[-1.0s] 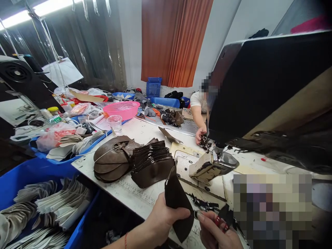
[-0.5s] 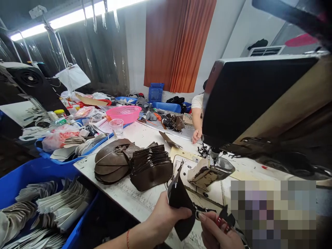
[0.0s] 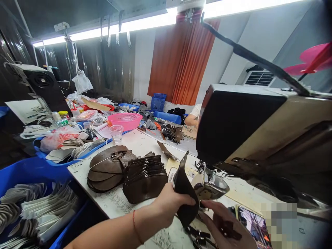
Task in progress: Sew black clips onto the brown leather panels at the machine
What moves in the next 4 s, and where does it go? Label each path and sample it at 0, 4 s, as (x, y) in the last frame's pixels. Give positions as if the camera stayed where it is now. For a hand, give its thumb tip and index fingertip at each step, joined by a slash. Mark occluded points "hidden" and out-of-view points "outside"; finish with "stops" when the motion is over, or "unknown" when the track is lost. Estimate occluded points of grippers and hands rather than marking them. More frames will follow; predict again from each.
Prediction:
brown leather panel: (185, 192) (203, 181)
left hand: (197, 206)/(195, 195) (213, 178)/(211, 170)

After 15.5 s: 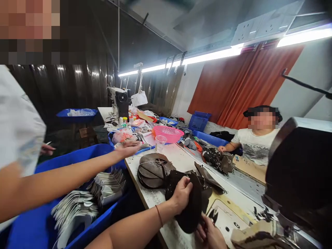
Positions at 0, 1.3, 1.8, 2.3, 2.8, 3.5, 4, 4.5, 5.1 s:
brown leather panel: (190, 205) (198, 209) (216, 236) outside outside outside outside outside (256, 235)
red-handled thread snips: (212, 219) hidden hidden hidden hidden hidden outside outside outside
small black clip: hidden hidden hidden hidden hidden outside outside outside (286, 239)
left hand: (195, 183)/(193, 186) (206, 214)/(197, 208) unknown

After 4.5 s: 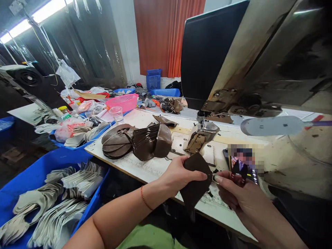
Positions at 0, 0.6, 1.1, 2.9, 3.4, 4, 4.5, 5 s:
brown leather panel: (196, 181) (190, 139) (194, 133) (195, 133) (193, 170) (179, 184) (173, 166) (178, 163)
red-handled thread snips: (238, 180) (217, 140) (225, 137) (225, 138) (216, 178) (205, 181) (215, 168) (206, 166)
small black clip: (214, 178) (203, 130) (206, 124) (207, 126) hidden hidden hidden hidden
left hand: (210, 178)/(204, 169) (200, 130)/(197, 127) (203, 124)/(201, 122) (203, 129)/(201, 126) (190, 167)/(188, 172) (181, 183)/(188, 174) (177, 162)/(178, 156) (188, 158)/(186, 156)
right hand: (212, 174)/(216, 177) (210, 136)/(202, 133) (214, 131)/(208, 127) (216, 136)/(210, 133) (201, 169)/(204, 167) (188, 177)/(187, 183) (206, 165)/(199, 162) (193, 165)/(193, 164)

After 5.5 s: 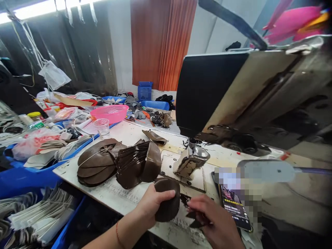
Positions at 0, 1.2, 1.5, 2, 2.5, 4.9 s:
brown leather panel: (167, 199) (176, 191) (176, 191) (174, 189) (175, 181) (183, 148)
red-handled thread snips: (199, 219) (212, 205) (209, 200) (208, 198) (206, 192) (212, 165)
small black clip: (185, 201) (195, 201) (195, 198) (193, 196) (192, 188) (197, 150)
left hand: (176, 193)/(174, 188) (192, 197)/(186, 186) (190, 196)/(185, 187) (189, 194)/(183, 183) (190, 184)/(183, 177) (195, 148)/(191, 141)
right hand: (195, 208)/(187, 206) (196, 197)/(201, 205) (195, 194)/(201, 204) (194, 192)/(200, 203) (194, 184)/(197, 193) (201, 158)/(199, 155)

